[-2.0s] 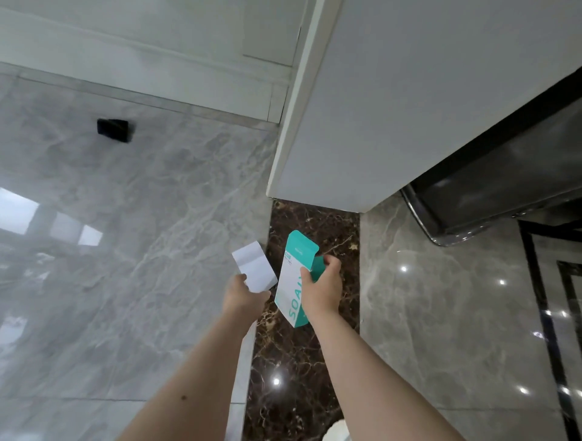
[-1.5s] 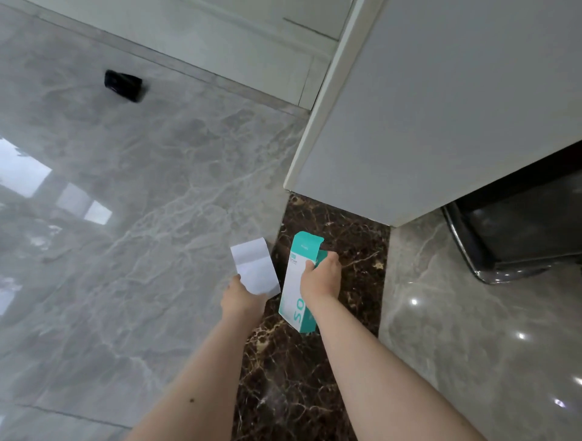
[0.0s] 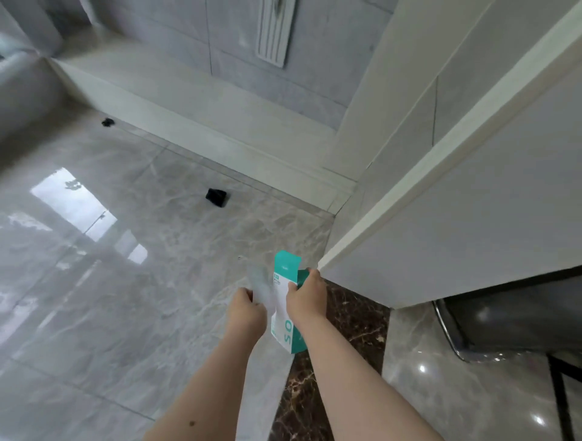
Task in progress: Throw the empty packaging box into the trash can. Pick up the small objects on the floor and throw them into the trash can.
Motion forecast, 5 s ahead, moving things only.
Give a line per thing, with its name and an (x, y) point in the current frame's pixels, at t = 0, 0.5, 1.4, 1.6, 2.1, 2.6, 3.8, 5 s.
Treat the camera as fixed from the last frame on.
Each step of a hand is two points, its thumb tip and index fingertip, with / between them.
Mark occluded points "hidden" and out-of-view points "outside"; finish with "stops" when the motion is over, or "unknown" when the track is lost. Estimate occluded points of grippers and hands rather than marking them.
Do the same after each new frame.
teal and white packaging box: (286, 304) (176, 293) hidden hidden hidden hidden hidden hidden
white paper slip: (261, 286) (120, 281) hidden hidden hidden hidden hidden hidden
left hand: (253, 305)/(258, 305) (137, 299)/(136, 305) unknown
right hand: (295, 282)/(303, 271) (180, 266)/(191, 249) unknown

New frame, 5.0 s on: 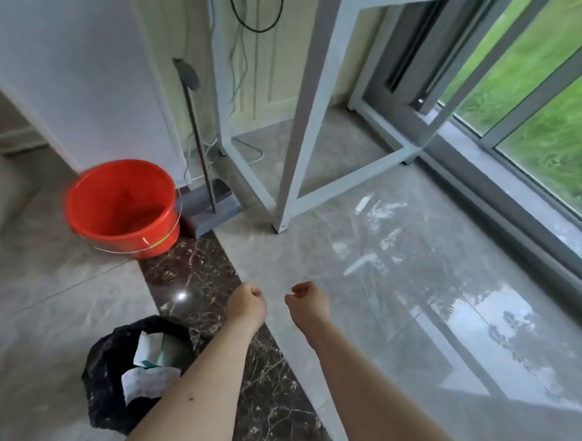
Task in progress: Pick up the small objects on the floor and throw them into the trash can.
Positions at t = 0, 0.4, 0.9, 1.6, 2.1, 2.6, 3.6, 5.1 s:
left hand: (253, 289)/(258, 291) (410, 322)/(411, 322) outside outside outside outside outside outside
right hand: (291, 296)/(294, 289) (454, 340)/(452, 335) outside outside outside outside outside outside

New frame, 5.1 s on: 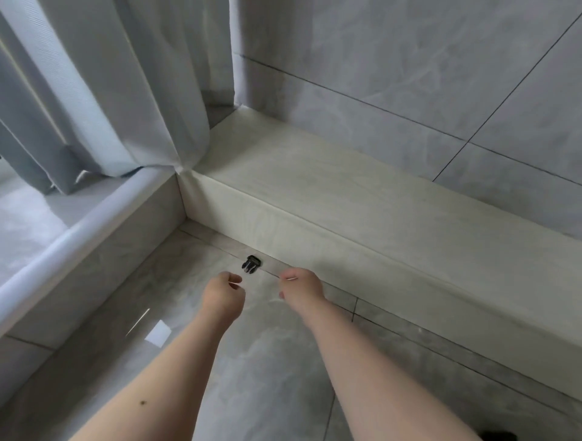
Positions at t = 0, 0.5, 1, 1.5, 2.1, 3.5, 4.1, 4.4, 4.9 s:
small black plastic buckle: (251, 264) (251, 264) (251, 261) (275, 273) (377, 333) (450, 414) (393, 376) (363, 350) (363, 325)
glossy black plastic cap: (498, 436) (498, 436) (498, 436) (498, 436) hidden (478, 430) (415, 388) (383, 355) (385, 335)
left hand: (233, 285)/(239, 278) (246, 269)/(234, 263) (252, 265)/(244, 258) (275, 274)/(271, 275) (368, 329)/(368, 332) (442, 404)/(435, 399) (385, 369)/(381, 363) (355, 343)/(354, 342) (351, 325)/(343, 323)
right hand: (287, 287)/(282, 288) (274, 279)/(270, 266) (269, 265)/(259, 258) (289, 277)/(279, 273) (398, 339)/(375, 328) (482, 430)/(491, 425) (434, 392)/(426, 381) (403, 368)/(392, 347) (422, 355)/(395, 317)

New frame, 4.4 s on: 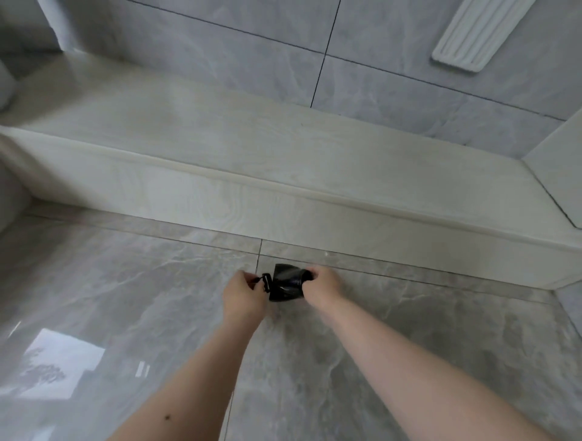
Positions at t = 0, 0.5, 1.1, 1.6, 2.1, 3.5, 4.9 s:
small black plastic buckle: (265, 282) (197, 232) hidden hidden hidden hidden hidden
glossy black plastic cap: (289, 282) (227, 210) hidden hidden hidden hidden hidden
left hand: (258, 279)/(257, 279) (188, 233)/(185, 237) unknown
right hand: (307, 287)/(297, 272) (267, 241)/(245, 217) unknown

